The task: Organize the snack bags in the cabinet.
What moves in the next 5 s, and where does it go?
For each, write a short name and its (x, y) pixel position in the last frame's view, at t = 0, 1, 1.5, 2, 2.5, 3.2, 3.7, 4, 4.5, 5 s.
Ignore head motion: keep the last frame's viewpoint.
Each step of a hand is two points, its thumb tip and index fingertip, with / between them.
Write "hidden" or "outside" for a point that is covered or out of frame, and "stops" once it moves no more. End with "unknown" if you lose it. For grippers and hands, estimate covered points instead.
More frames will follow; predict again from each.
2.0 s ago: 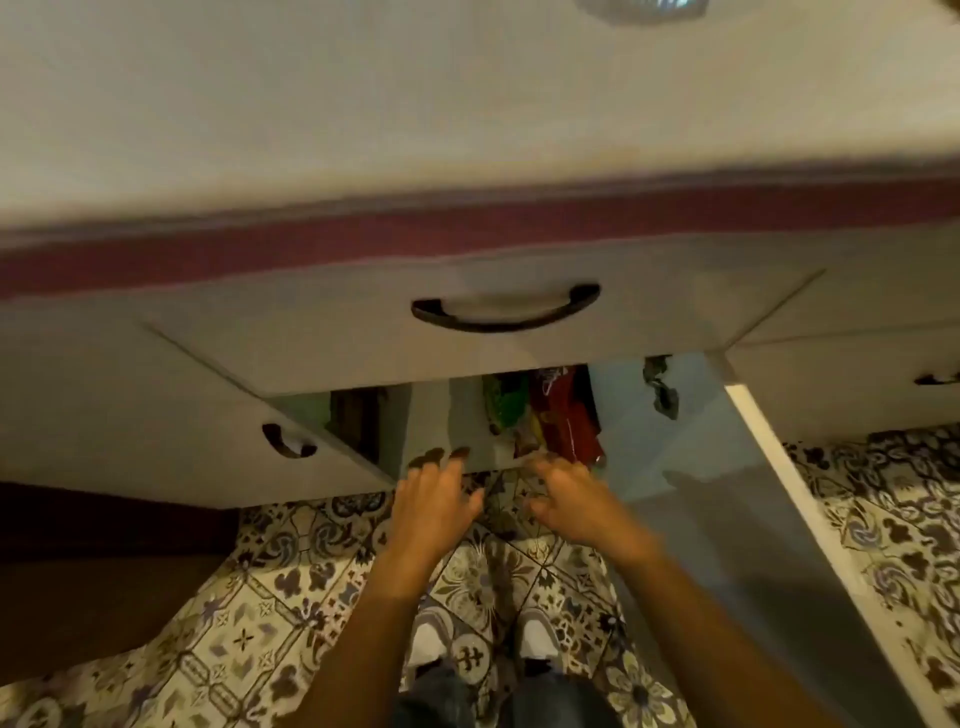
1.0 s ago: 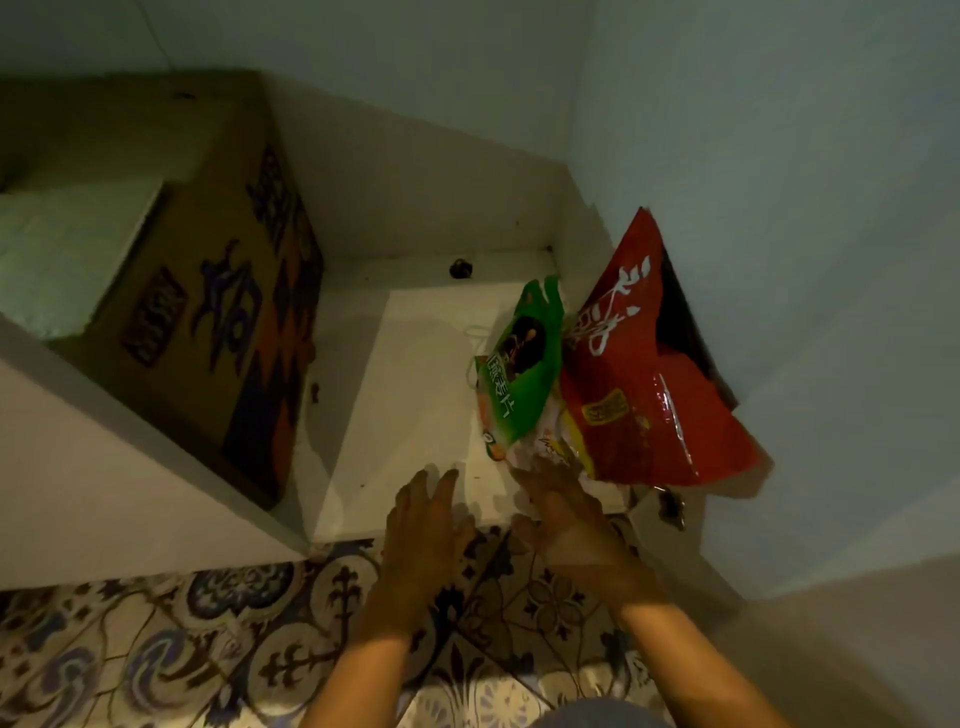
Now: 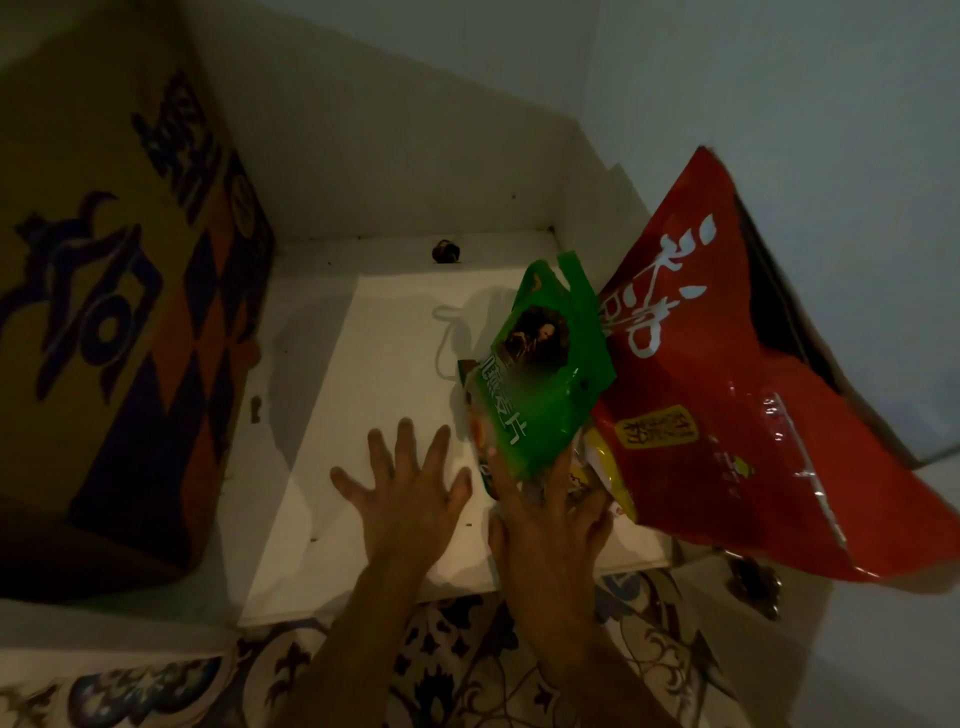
green snack bag: (537, 375) (502, 251) (487, 211) (480, 211) (470, 219) (461, 197) stops
large red snack bag: (735, 398) (625, 219) (608, 181) (598, 183) stops
small yellow and white snack packet: (597, 473) (541, 317) (527, 279) (515, 270) (537, 275) (531, 262) (520, 252) (519, 273) stops
left hand: (464, 467)/(437, 421) (444, 344)/(409, 314) (440, 335)/(413, 311) (445, 339)/(409, 310) (441, 336)/(412, 312) (445, 339)/(410, 311) (447, 343)/(410, 316) (443, 391)/(417, 356) (436, 475)/(415, 426) (208, 256)/(255, 121)
right hand: (492, 515)/(499, 438) (465, 338)/(482, 289) (454, 296)/(471, 247) (485, 282)/(521, 233) (480, 273)/(488, 272) (484, 264)/(492, 252) (489, 286)/(497, 302) (492, 338)/(501, 329) (517, 417)/(506, 362) unknown

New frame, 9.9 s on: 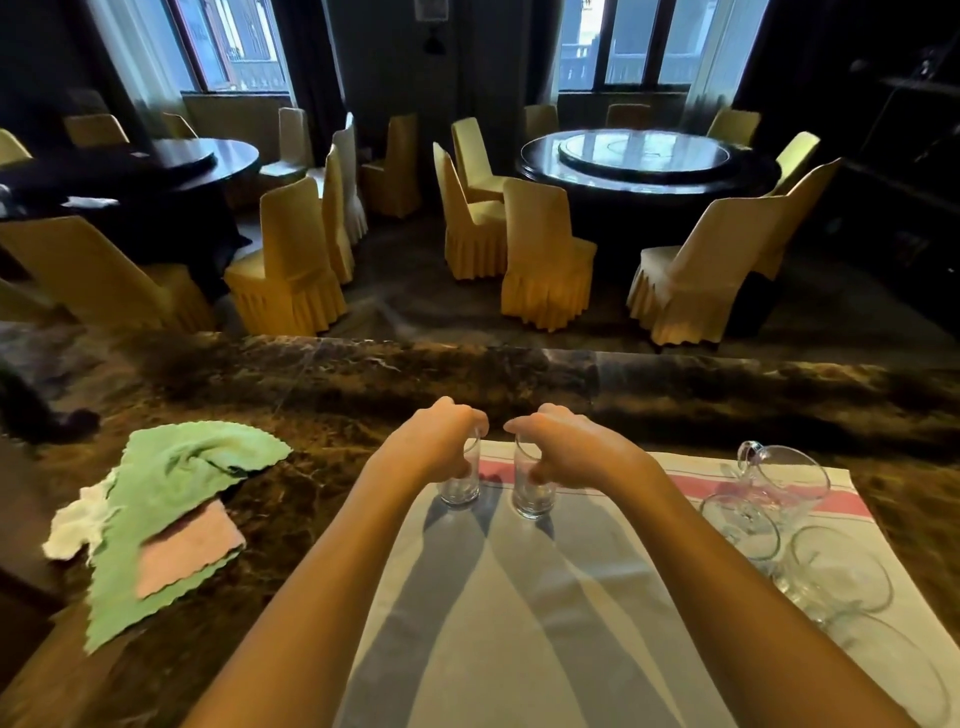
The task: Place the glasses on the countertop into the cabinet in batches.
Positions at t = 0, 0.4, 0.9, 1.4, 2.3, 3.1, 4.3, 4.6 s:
faceted glass tumbler: (878, 668) (878, 668) (878, 668) (878, 668) (889, 672) (866, 709) (456, 549) (457, 553)
faceted glass tumbler: (830, 573) (830, 573) (830, 573) (830, 573) (805, 571) (836, 602) (531, 566) (522, 559)
left hand: (469, 460)/(486, 421) (471, 461)/(487, 415) (582, 415)/(583, 345) (788, 487)/(791, 407) (938, 727)/(922, 628) outside/(901, 659) (479, 569)/(482, 500) (476, 579)/(484, 512)
right hand: (525, 470)/(501, 418) (523, 475)/(501, 418) (632, 419)/(627, 338) (842, 476)/(851, 383) (788, 579)/(759, 520) (828, 615)/(785, 551) (518, 586)/(494, 519) (508, 593)/(490, 524)

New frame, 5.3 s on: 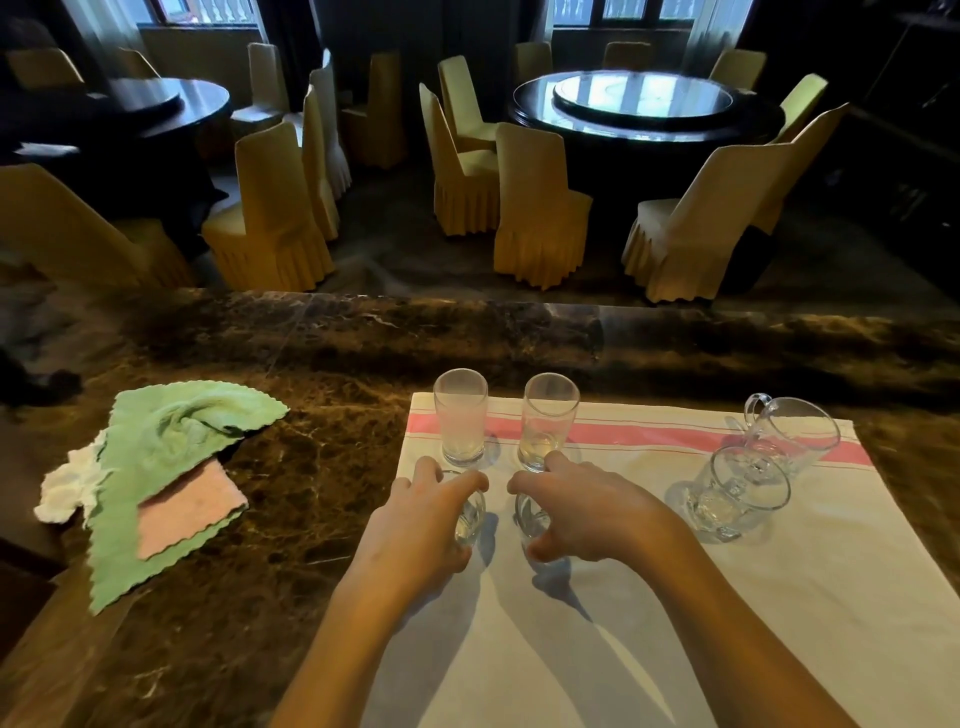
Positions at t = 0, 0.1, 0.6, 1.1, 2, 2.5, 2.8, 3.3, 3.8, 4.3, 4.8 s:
faceted glass tumbler: (463, 513) (463, 513) (453, 516) (443, 519) stops
glass mug with handle: (738, 492) (738, 492) (738, 492) (738, 492) (729, 493) (720, 491) (724, 488) (683, 527) (478, 656) (439, 669) (442, 675)
glass mug with handle: (789, 435) (789, 435) (789, 435) (789, 435) (778, 445) (778, 445) (794, 449) (779, 512) (622, 640) (563, 663) (563, 671)
left hand: (482, 537)/(491, 468) (482, 537)/(492, 467) (568, 487)/(564, 396) (762, 475)/(764, 399) (768, 515)/(744, 452) (748, 521)/(730, 458) (758, 513)/(738, 442) (715, 577)/(703, 472) (505, 715)/(513, 590) (455, 719)/(465, 613) (458, 723)/(467, 604)
right hand: (525, 549)/(505, 481) (523, 551)/(503, 480) (606, 482)/(586, 404) (833, 411)/(811, 343) (776, 465)/(744, 411) (767, 465)/(752, 412) (791, 468)/(770, 407) (783, 551)/(752, 450) (614, 697)/(582, 572) outside/(539, 618) outside/(541, 614)

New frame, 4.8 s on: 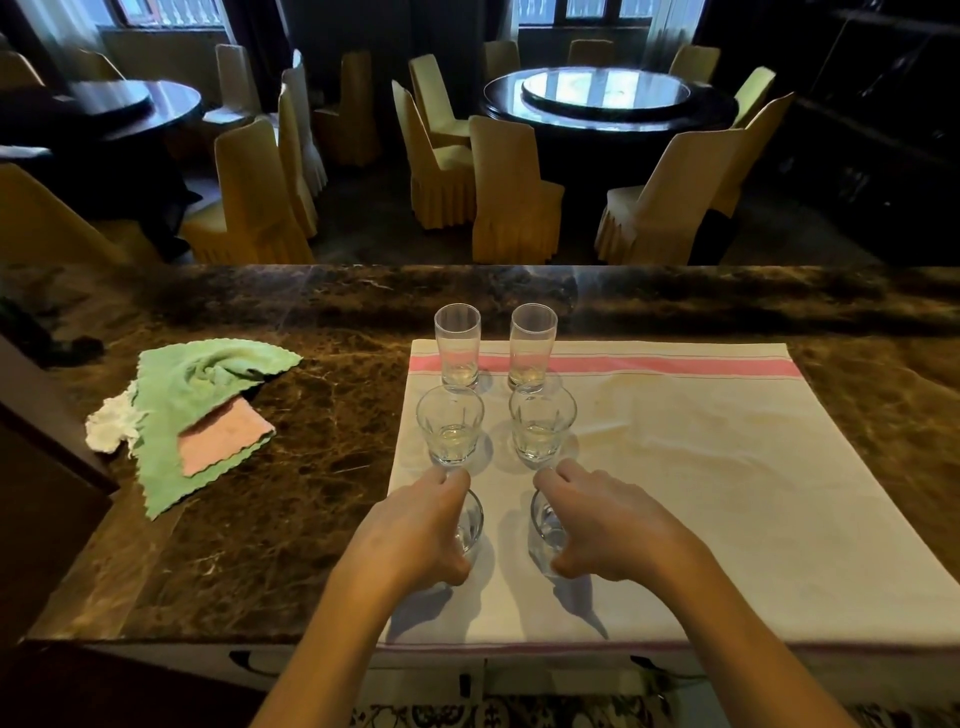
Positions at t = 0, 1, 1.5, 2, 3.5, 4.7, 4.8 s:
tall narrow glass: (458, 345) (458, 345) (458, 345) (460, 356) (500, 320) outside outside
tall narrow glass: (531, 345) (531, 345) (531, 345) (525, 355) (596, 311) outside outside
left hand: (474, 559)/(475, 476) (499, 540)/(485, 438) (483, 341)/(470, 277) (485, 346)/(490, 307) (520, 321)/(530, 273) outside/(791, 708) outside/(768, 721)
right hand: (551, 561)/(535, 483) (535, 526)/(527, 413) (525, 325)/(510, 252) (521, 359)/(497, 319) (593, 320)/(576, 274) outside/(830, 707) outside/(815, 727)

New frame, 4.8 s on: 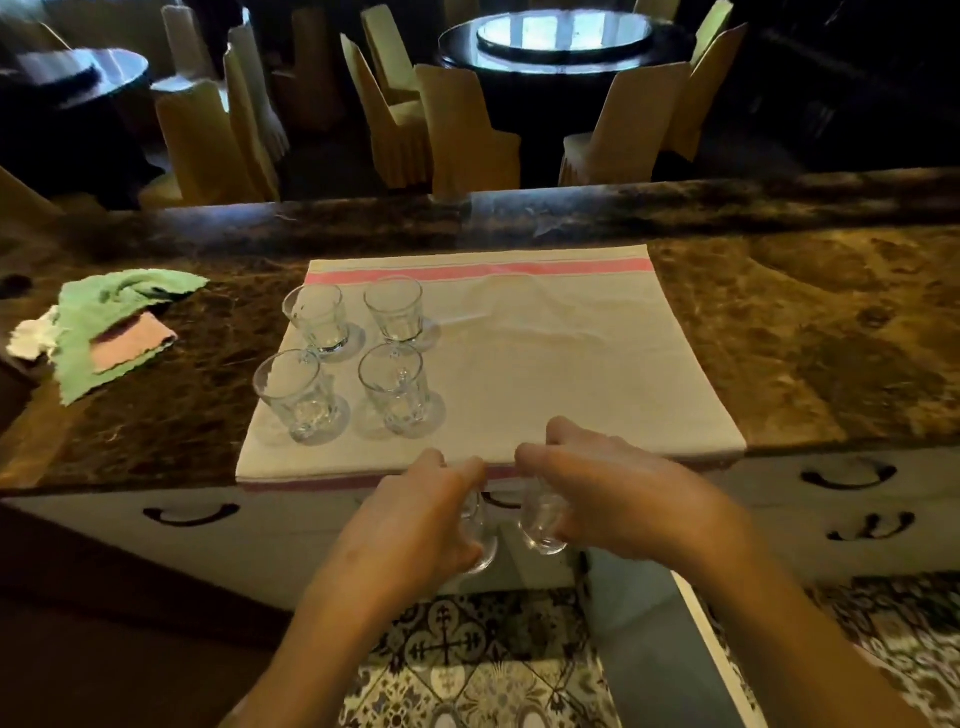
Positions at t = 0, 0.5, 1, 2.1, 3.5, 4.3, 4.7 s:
tall narrow glass: (474, 533) (474, 583) (476, 576) (462, 503) (466, 479) stops
tall narrow glass: (546, 515) (507, 574) (500, 579) (492, 500) (486, 477) stops
left hand: (486, 538)/(492, 474) (478, 589)/(480, 543) (482, 577)/(480, 550) (468, 499)/(463, 480) (472, 473)/(463, 451) (474, 473)/(464, 452) (473, 485)/(466, 469)
right hand: (551, 519)/(517, 469) (521, 569)/(496, 536) (499, 581)/(493, 558) (489, 500)/(487, 480) (485, 473)/(485, 451) (481, 471)/(486, 448) (487, 488)/(490, 467)

